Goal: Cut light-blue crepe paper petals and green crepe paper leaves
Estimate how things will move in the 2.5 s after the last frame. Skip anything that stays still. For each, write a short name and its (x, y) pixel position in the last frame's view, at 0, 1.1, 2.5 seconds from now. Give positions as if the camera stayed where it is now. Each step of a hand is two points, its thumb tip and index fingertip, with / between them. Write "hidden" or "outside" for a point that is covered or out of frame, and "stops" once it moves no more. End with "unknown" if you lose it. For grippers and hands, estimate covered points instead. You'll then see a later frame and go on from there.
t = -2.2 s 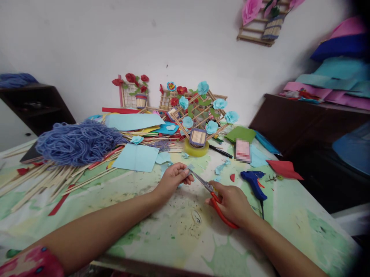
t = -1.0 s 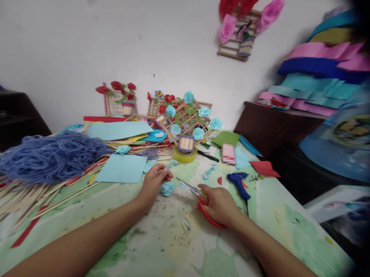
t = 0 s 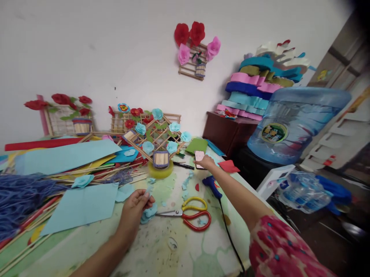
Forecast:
small light-blue crepe paper piece: (148, 192) (149, 194) (150, 203)
pink phone: (199, 158) (202, 148) (203, 152)
left hand: (151, 193)/(148, 194) (152, 191)/(149, 197) (155, 203)/(151, 204)
right hand: (200, 161)/(203, 159) (202, 148)/(203, 147) (179, 201)/(181, 201)

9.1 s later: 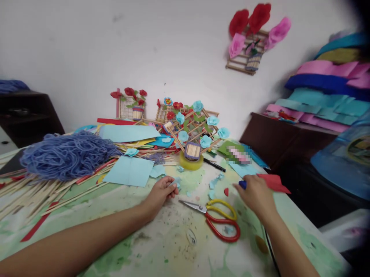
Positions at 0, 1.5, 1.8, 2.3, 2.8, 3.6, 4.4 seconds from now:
scissors with red and yellow handles: (210, 214) (196, 200) (196, 200) stops
blue hot glue gun: (243, 185) (250, 192) stops
left hand: (179, 184)/(175, 184) (173, 178)/(172, 179) (173, 180)/(173, 181) (175, 183)/(174, 183) (176, 183)/(174, 182) stops
right hand: (235, 187)/(242, 187) (191, 209)/(194, 190) (192, 210)/(195, 189) (191, 214)/(194, 189) stops

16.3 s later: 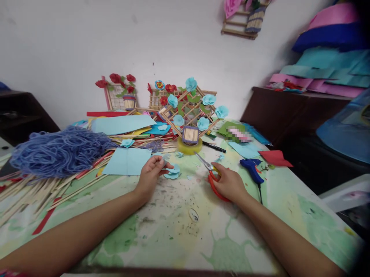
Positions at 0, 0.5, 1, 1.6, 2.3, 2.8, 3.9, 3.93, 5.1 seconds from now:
scissors with red and yellow handles: (212, 172) (206, 180) (210, 173) (209, 176) (213, 174) stops
small light-blue crepe paper piece: (165, 159) (160, 153) (167, 159) (173, 167) (186, 180) (180, 173) (178, 182) (178, 182) (176, 195)
left hand: (164, 159)/(163, 160) (159, 154)/(158, 156) (166, 159)/(165, 161) (171, 166)/(171, 168) (180, 182)/(182, 188) (174, 175)/(178, 176) (174, 182)/(178, 183) (174, 182)/(178, 183) (168, 166)/(170, 160)
right hand: (208, 176)/(211, 164) (206, 183)/(207, 168) (210, 176)/(214, 163) (216, 169)/(212, 172) (195, 178)/(192, 183) (186, 164)/(185, 169) (181, 179)/(177, 181) (181, 179)/(177, 181) (188, 177)/(187, 176)

